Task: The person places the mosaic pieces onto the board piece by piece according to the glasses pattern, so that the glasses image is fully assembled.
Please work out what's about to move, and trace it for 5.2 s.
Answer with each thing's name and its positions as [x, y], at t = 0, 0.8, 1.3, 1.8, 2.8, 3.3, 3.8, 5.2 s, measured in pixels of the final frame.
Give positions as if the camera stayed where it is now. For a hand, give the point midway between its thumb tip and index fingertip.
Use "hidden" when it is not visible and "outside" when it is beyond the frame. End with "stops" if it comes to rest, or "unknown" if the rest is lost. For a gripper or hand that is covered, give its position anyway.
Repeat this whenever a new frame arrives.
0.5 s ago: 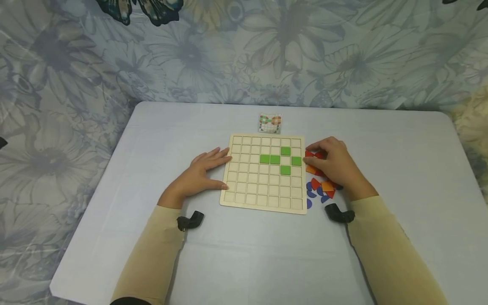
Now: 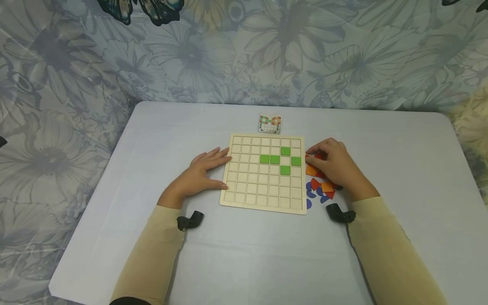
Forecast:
red quarter-circle tile: [310, 156] [310, 158] [316, 148] [304, 152] [275, 150] stops
right hand: [314, 156] [317, 158] [321, 146] [313, 148] [284, 146] [282, 146] [290, 132] [332, 147]

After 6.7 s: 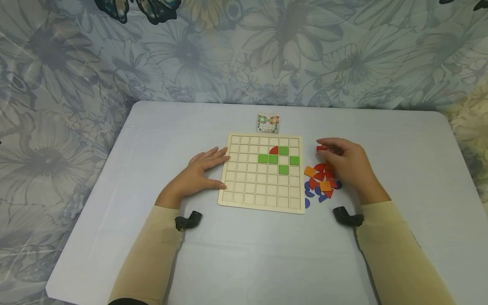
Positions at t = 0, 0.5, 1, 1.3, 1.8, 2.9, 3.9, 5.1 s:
red quarter-circle tile: [322, 148] [315, 146] [299, 143] [295, 150] stops
right hand: [326, 147] [317, 146] [305, 142] [302, 148] [302, 146] [320, 127] [328, 154] [330, 166]

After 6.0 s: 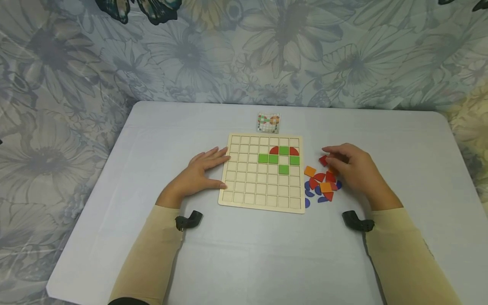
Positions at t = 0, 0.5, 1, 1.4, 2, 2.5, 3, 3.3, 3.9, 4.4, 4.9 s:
red quarter-circle tile: [324, 160] [319, 162] [304, 164] [295, 169] stops
right hand: [332, 155] [331, 159] [316, 161] [307, 167] [305, 169] [302, 169] [317, 151] [330, 145] [342, 145] [327, 171] [328, 172]

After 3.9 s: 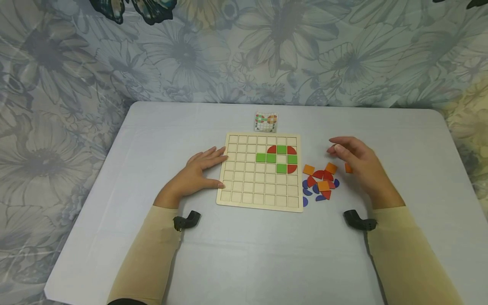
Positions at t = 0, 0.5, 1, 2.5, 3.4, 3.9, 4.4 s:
red quarter-circle tile: [318, 174] [319, 172] [320, 169] [304, 162] [270, 168] stops
right hand: [339, 144] [324, 169] [325, 170] [309, 161] [278, 166] [278, 167] [279, 161]

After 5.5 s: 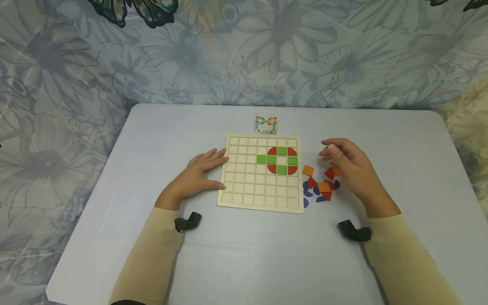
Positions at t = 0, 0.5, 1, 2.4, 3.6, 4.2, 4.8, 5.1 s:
orange square tile: [351, 170] [351, 170] [353, 170] [300, 165] [250, 158] stops
right hand: [333, 145] [359, 154] [360, 171] [308, 166] [258, 156] [256, 150] [294, 129] [322, 132]

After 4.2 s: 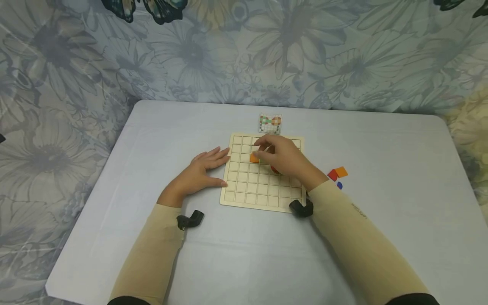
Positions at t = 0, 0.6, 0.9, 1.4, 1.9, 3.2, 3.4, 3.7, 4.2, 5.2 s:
orange square tile: [342, 172] [342, 172] [342, 172] [342, 172] [342, 173] [316, 164] [300, 160] [279, 155] [257, 147] [245, 148]
right hand: [261, 150] [300, 129] [328, 133] [350, 158] [350, 171] [322, 163] [306, 160] [283, 155] [263, 144] [251, 145]

